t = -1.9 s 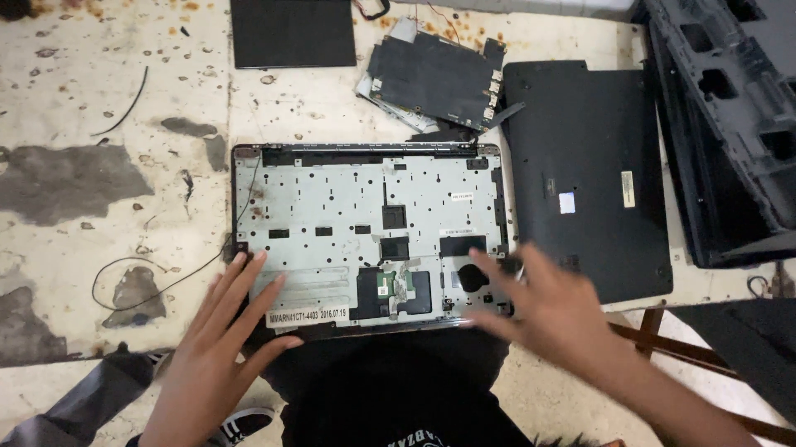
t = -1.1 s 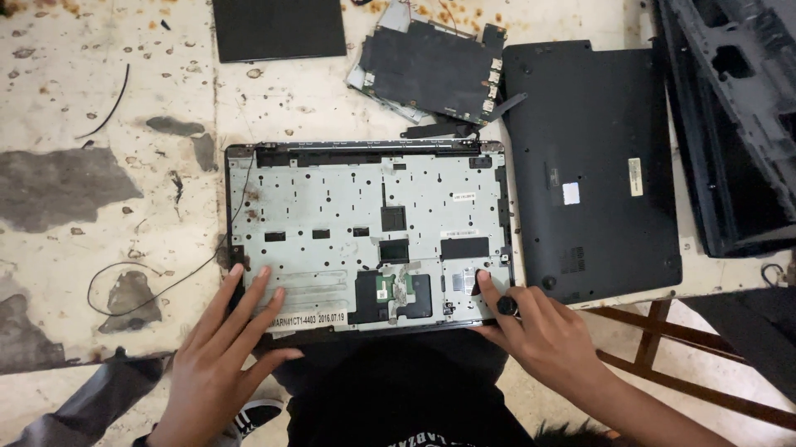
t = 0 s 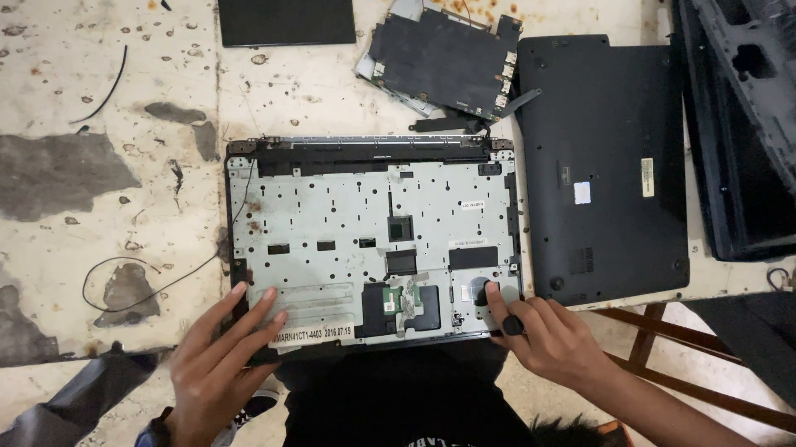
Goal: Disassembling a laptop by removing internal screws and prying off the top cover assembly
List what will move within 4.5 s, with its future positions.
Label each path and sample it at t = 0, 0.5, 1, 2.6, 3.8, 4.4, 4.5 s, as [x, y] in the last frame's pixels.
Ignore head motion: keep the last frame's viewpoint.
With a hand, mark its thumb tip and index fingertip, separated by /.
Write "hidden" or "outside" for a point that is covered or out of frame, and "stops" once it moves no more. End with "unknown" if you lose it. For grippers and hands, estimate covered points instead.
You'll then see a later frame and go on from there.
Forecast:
silver perforated metal keyboard plate: [377, 251] [380, 261] [376, 253] hidden [534, 136] [506, 177] [506, 177]
black laptop top cover with touchpad: [377, 257] [377, 264] [374, 257] [374, 266] [376, 251] [369, 238] [372, 237]
black and white screwdriver: [512, 325] [529, 342] [475, 347] hidden [610, 204] [499, 274] [481, 276]
left hand: [290, 353]/[284, 317] [285, 374]/[267, 319] [290, 373]/[241, 302] [289, 379]/[241, 295] [289, 367]/[254, 301] [400, 311]/[419, 221] [401, 308]/[426, 218]
right hand: [489, 330]/[490, 291] [470, 358]/[487, 310] [438, 359]/[434, 331] unknown

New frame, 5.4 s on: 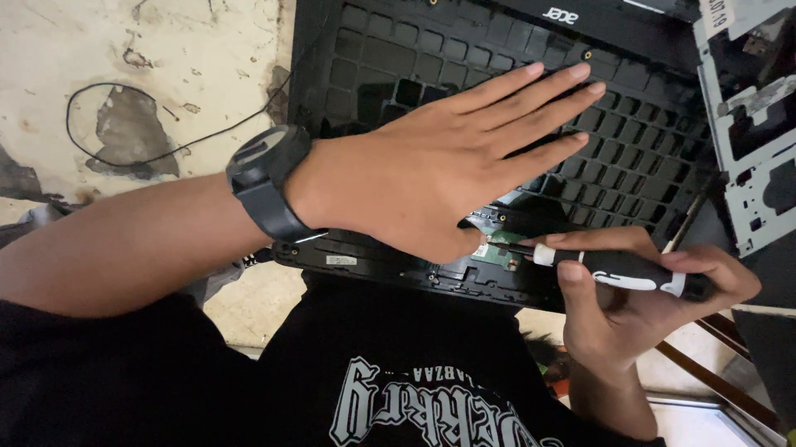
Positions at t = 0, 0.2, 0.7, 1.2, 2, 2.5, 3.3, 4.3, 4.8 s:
black and white screwdriver: [609, 269] [605, 275] [601, 291] [599, 299] [594, 301] [597, 301] [593, 289] [585, 322] [587, 315]
left hand: [476, 218]/[590, 137] [476, 214]/[589, 138] [475, 219]/[588, 138] [475, 220]/[587, 142] [471, 218]/[586, 141] [474, 220]/[585, 141] [472, 219]/[588, 141] [481, 234]/[583, 139] [482, 236]/[586, 138]
right hand: [569, 253]/[659, 262] [559, 254]/[662, 270] [565, 263]/[694, 310] [648, 298]/[556, 260] [640, 300]/[550, 266] [558, 286]/[571, 260] [554, 262]/[648, 281] [539, 301]/[542, 279] [542, 295]/[542, 272]

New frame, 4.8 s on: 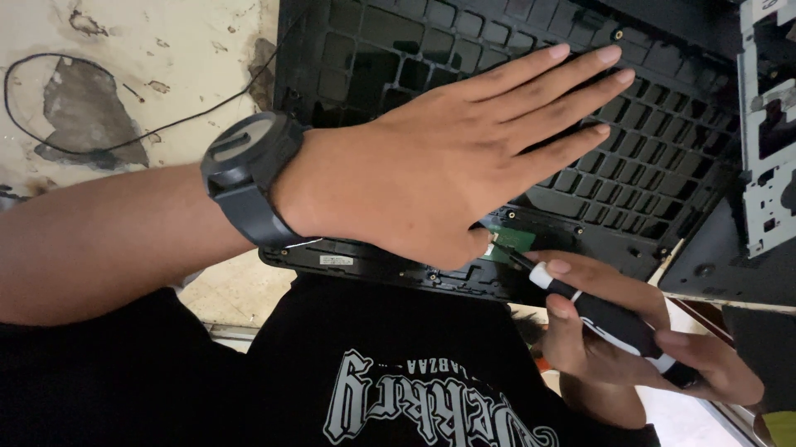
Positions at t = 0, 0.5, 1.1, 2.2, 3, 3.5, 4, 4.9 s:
black and white screwdriver: [602, 317] [632, 246] [634, 268] [631, 269] [633, 274] [634, 256] [635, 266] [626, 287]
left hand: [493, 231]/[617, 127] [489, 217]/[615, 131] [490, 209]/[618, 131] [486, 207]/[618, 127] [490, 211]/[618, 131] [486, 213]/[613, 131] [490, 214]/[613, 132] [485, 207]/[615, 132]
right hand: [554, 294]/[554, 269] [560, 231]/[687, 225] [578, 245]/[792, 264] [573, 243]/[767, 254] [575, 243]/[749, 255] [568, 236]/[698, 238] [575, 241]/[767, 254] [565, 257]/[565, 247]

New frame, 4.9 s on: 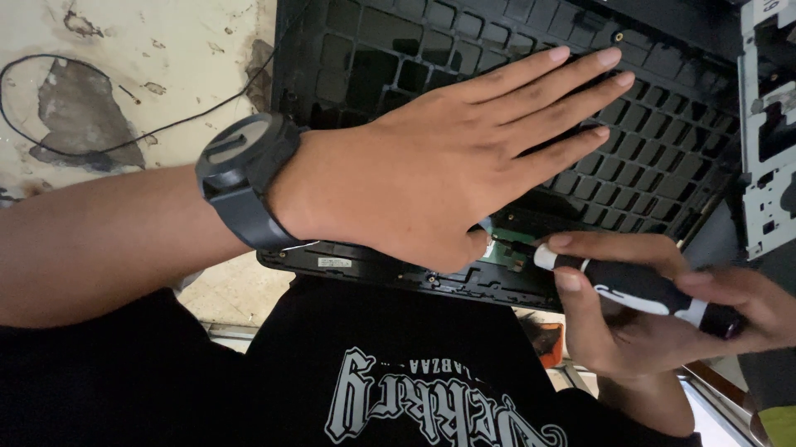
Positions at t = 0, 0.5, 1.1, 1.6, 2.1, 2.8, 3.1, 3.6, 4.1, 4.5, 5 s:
black laptop top cover with touchpad: [506, 139] [504, 136] [509, 151] [657, 205] [541, 196] hidden hidden outside outside [772, 9] outside
black and white screwdriver: [626, 287] [633, 236] [768, 321] outside outside outside outside outside outside [662, 222] [684, 239]
left hand: [483, 206]/[616, 130] [488, 218]/[608, 131] [530, 224]/[619, 140] [615, 258]/[681, 201] [490, 309]/[621, 321] unknown
right hand: [564, 256]/[565, 247] [569, 224]/[689, 216] outside/[756, 317] outside/[792, 266] [753, 170]/outside outside outside outside [652, 216]/[727, 123] [601, 192]/[630, 188] [615, 196]/[638, 189]

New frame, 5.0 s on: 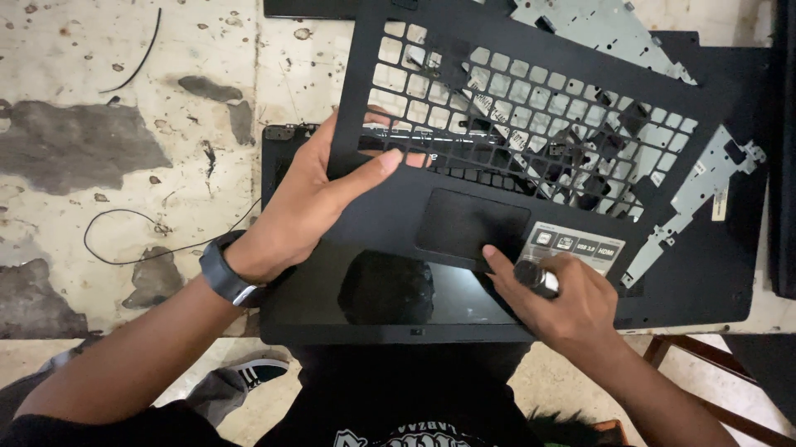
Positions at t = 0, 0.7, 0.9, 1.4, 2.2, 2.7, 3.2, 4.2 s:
black laptop top cover with touchpad: [510, 155] [495, 153] [498, 151] [494, 148] [500, 157] [512, 148] [513, 156] [499, 145]
black and white screwdriver: [537, 279] [523, 280] [532, 286] [524, 285] [484, 273] [523, 233] [489, 228] [576, 278]
left hand: [392, 156]/[396, 128] [395, 173]/[395, 127] [395, 174]/[393, 125] [399, 179]/[394, 128] [400, 184]/[401, 132] [407, 189]/[419, 135] [406, 193]/[419, 147] [399, 180]/[399, 126]
right hand: [495, 261]/[489, 253] [489, 248]/[482, 251] [487, 265]/[482, 257] [475, 262]/[478, 251] [490, 249]/[444, 250] [476, 258]/[472, 215] [460, 242]/[447, 207] [515, 262]/[560, 267]

